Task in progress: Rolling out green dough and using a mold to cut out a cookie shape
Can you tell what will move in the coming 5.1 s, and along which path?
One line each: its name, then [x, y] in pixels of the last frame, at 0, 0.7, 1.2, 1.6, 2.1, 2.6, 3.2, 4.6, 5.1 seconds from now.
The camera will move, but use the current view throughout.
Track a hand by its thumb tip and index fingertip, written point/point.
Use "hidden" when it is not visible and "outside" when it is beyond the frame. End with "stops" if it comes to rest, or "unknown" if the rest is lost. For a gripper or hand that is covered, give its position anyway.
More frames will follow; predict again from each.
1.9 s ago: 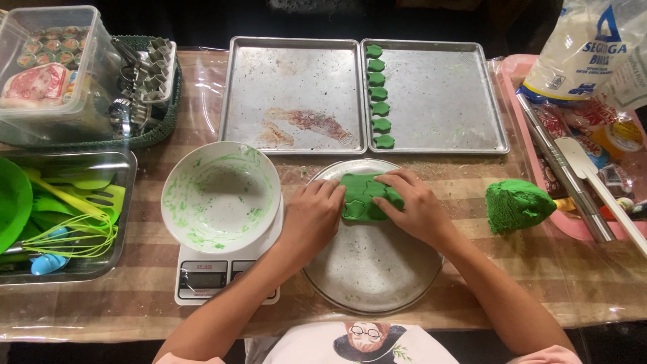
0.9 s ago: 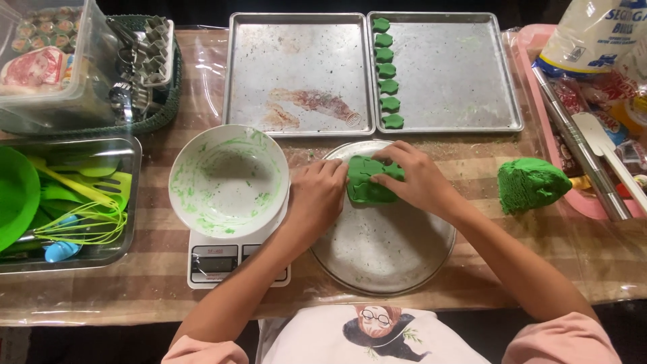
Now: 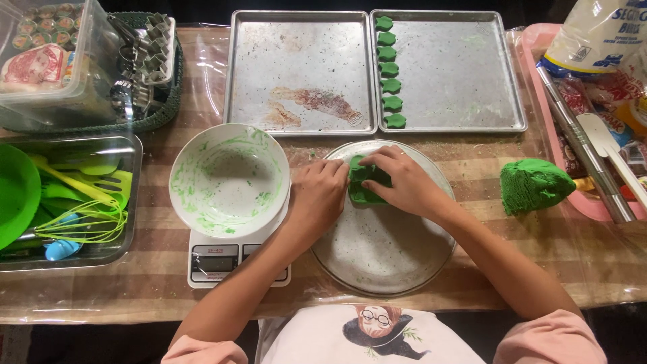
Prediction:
small metal cookie cutter: [362, 175] [357, 173] hidden hidden hidden [364, 175] [362, 178] [365, 175] [397, 162]
left hand: [345, 182]/[346, 169] [338, 179]/[347, 165] [345, 179]/[348, 167] [350, 181]/[353, 167] [347, 182]/[349, 173] [348, 185]/[353, 183] [348, 181]/[351, 184] [351, 179]/[352, 177] [343, 182]/[351, 170]
right hand: [364, 183]/[363, 165] [354, 214]/[353, 168] [352, 223]/[351, 173] [352, 227]/[352, 174] [353, 227]/[351, 173] [377, 178]/[371, 165] [373, 176]/[373, 176] [365, 183]/[367, 171] [387, 162]/[392, 151]

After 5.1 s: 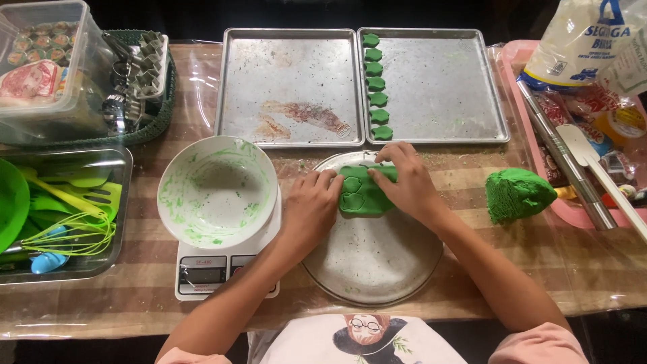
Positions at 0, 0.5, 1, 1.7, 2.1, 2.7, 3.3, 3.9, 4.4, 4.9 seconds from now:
left hand: [331, 193]/[339, 181] [333, 194]/[339, 185] [332, 194]/[339, 185] [333, 193]/[338, 185] [332, 193]/[338, 185] [333, 193]/[339, 185] [334, 196]/[340, 186] [339, 195]/[343, 184] [360, 209]/[364, 203] [369, 184]/[370, 186]
right hand: [374, 173]/[379, 162] [368, 177]/[372, 163] [363, 183]/[367, 161] [375, 185]/[370, 166] [374, 185]/[370, 167] [364, 202]/[364, 165] [354, 219]/[362, 174] [363, 208]/[362, 172] [386, 183]/[381, 179] [387, 183]/[382, 178]

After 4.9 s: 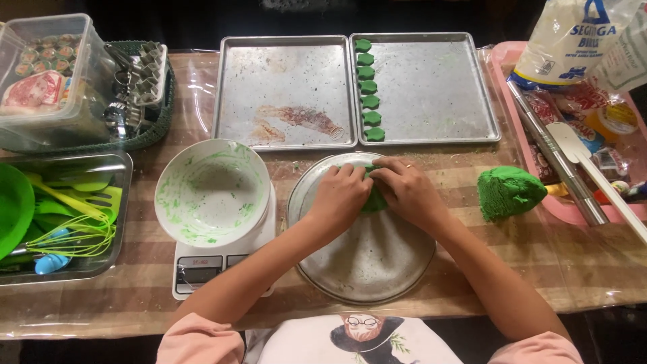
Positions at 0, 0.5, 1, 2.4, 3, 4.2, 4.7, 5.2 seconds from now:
small metal cookie cutter: [371, 176] [376, 177] [376, 176] [387, 176] [380, 185] [376, 196] stops
left hand: [360, 185]/[361, 186] [369, 180]/[368, 177] [365, 178]/[365, 176] [372, 182]/[374, 175] [365, 190]/[370, 172] [340, 192]/[341, 180] stops
right hand: [378, 183]/[373, 178] [379, 185]/[375, 174] [375, 181]/[373, 168] [380, 186]/[381, 167] [375, 195]/[373, 171] [368, 210]/[363, 185] stops

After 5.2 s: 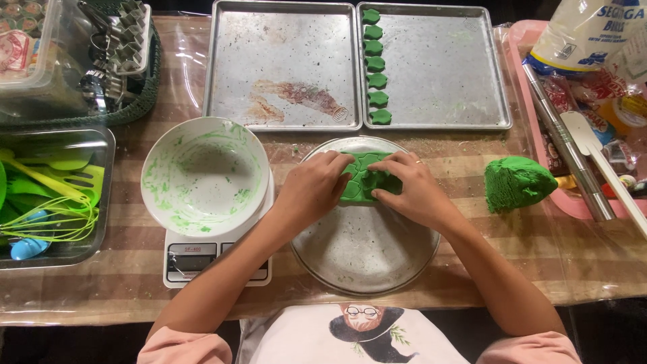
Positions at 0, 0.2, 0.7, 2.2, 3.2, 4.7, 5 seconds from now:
left hand: [346, 177]/[348, 164] [347, 177]/[347, 166] [347, 178]/[350, 165] [347, 177]/[349, 168] [348, 179]/[351, 165] [362, 200]/[361, 200] [363, 196]/[364, 199]
right hand: [375, 196]/[369, 169] [374, 196]/[370, 171] [385, 196]/[365, 173] [369, 202]/[364, 176] [370, 229]/[366, 185] [397, 205]/[391, 181] [398, 194]/[394, 173]

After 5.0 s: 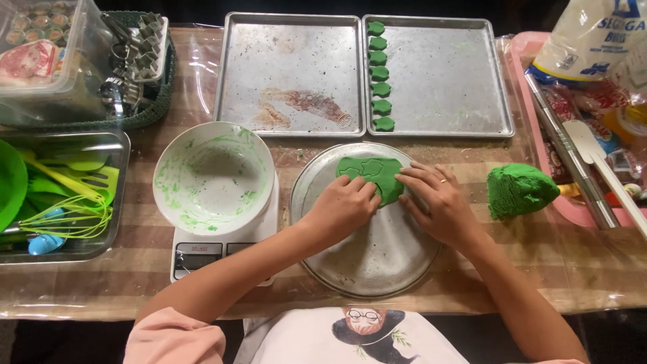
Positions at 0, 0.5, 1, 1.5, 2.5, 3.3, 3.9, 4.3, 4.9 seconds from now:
small metal cookie cutter: hidden hidden hidden [404, 195] [412, 183] [410, 184] [406, 180] [395, 187] [393, 187]
left hand: [365, 202]/[366, 205] [370, 202]/[369, 204] [375, 193]/[370, 194] [391, 198]/[395, 196] [358, 212]/[360, 197] [354, 215]/[359, 199] stops
right hand: [400, 201]/[395, 181] [397, 206]/[392, 184] [398, 204]/[392, 178] [399, 213]/[398, 182] [409, 199]/[408, 171] [409, 197]/[408, 170] [407, 196]/[403, 165] [402, 203]/[388, 173] [399, 210]/[384, 171]

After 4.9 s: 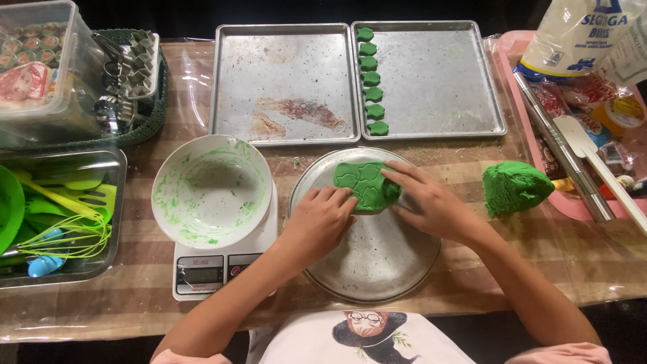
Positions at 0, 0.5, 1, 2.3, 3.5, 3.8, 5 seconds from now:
small metal cookie cutter: [390, 188] hidden hidden [401, 185] [409, 186] [411, 186] [441, 175]
left hand: [352, 220]/[354, 205] [351, 219]/[354, 203] [354, 221]/[357, 207] [384, 196]/[387, 201] [392, 192]/[396, 183] [397, 185]/[402, 178] [334, 178]/[350, 161]
right hand: [397, 211]/[380, 173] [388, 226]/[382, 185] [385, 227]/[379, 184] [411, 196]/[405, 178] [405, 201]/[397, 174] [403, 198]/[399, 167] [442, 171]/[438, 158]

